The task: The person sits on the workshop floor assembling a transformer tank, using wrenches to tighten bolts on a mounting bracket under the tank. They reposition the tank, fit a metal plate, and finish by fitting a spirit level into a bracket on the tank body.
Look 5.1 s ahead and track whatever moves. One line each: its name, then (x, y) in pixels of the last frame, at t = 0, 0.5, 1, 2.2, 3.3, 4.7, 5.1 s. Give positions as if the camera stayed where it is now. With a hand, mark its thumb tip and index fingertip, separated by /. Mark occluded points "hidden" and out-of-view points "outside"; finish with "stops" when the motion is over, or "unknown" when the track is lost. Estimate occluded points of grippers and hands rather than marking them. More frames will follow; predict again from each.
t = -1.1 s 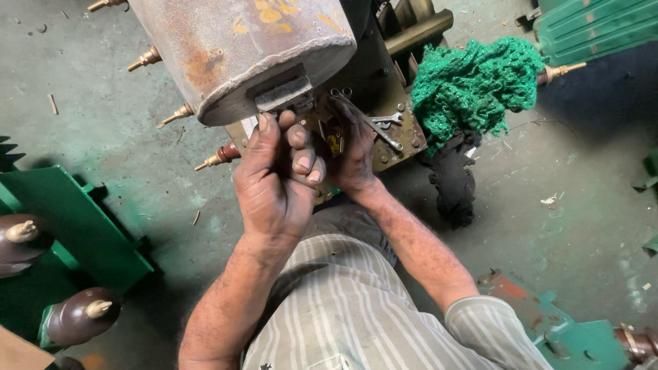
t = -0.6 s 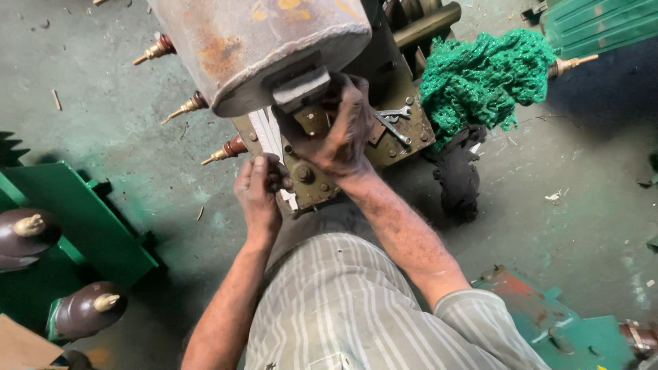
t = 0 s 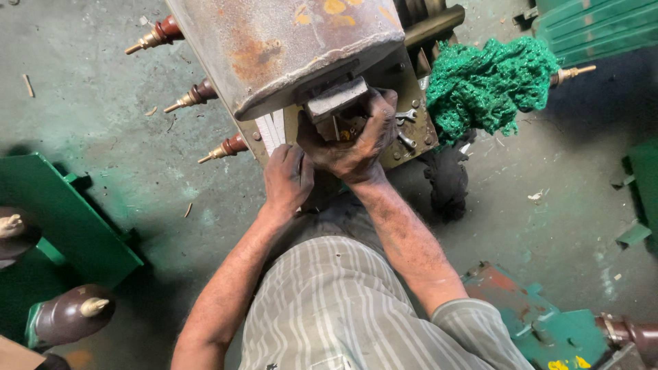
rectangular metal plate with slotted cork gasket: (337, 99) (332, 99) (347, 93) (334, 101) (333, 212) (335, 240) (334, 240)
clear level gauge strip with red edge: hidden hidden hidden hidden (335, 216) (338, 243) (338, 243)
left hand: (307, 156)/(303, 150) (301, 152)/(298, 138) (306, 154)/(301, 137) (313, 125)/(329, 105) (327, 218)/(305, 156) (315, 253)/(326, 189) (327, 252)/(325, 189)
right hand: (303, 116)/(359, 93) (293, 121)/(366, 73) (308, 112)/(368, 67) (316, 95)/(359, 80) (331, 267)/(371, 235) (343, 280)/(334, 209) (342, 279)/(333, 211)

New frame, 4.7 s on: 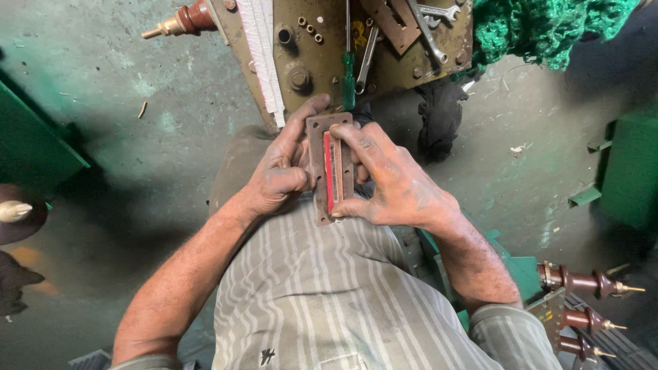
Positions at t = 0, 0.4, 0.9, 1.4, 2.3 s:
rectangular metal plate with slotted cork gasket: (331, 169) (331, 168) (331, 164) (328, 158) (312, 150)
clear level gauge strip with red edge: (333, 173) (334, 172) (342, 177) (351, 171) hidden
left hand: (303, 182)/(324, 99) (319, 181)/(322, 98) (324, 181)/(322, 97) (318, 175)/(314, 87) (302, 154)/(295, 77)
right hand: (333, 217)/(335, 127) (332, 216)/(334, 129) (325, 205)/(346, 133) (348, 179)/(376, 123) (395, 46)/(419, 15)

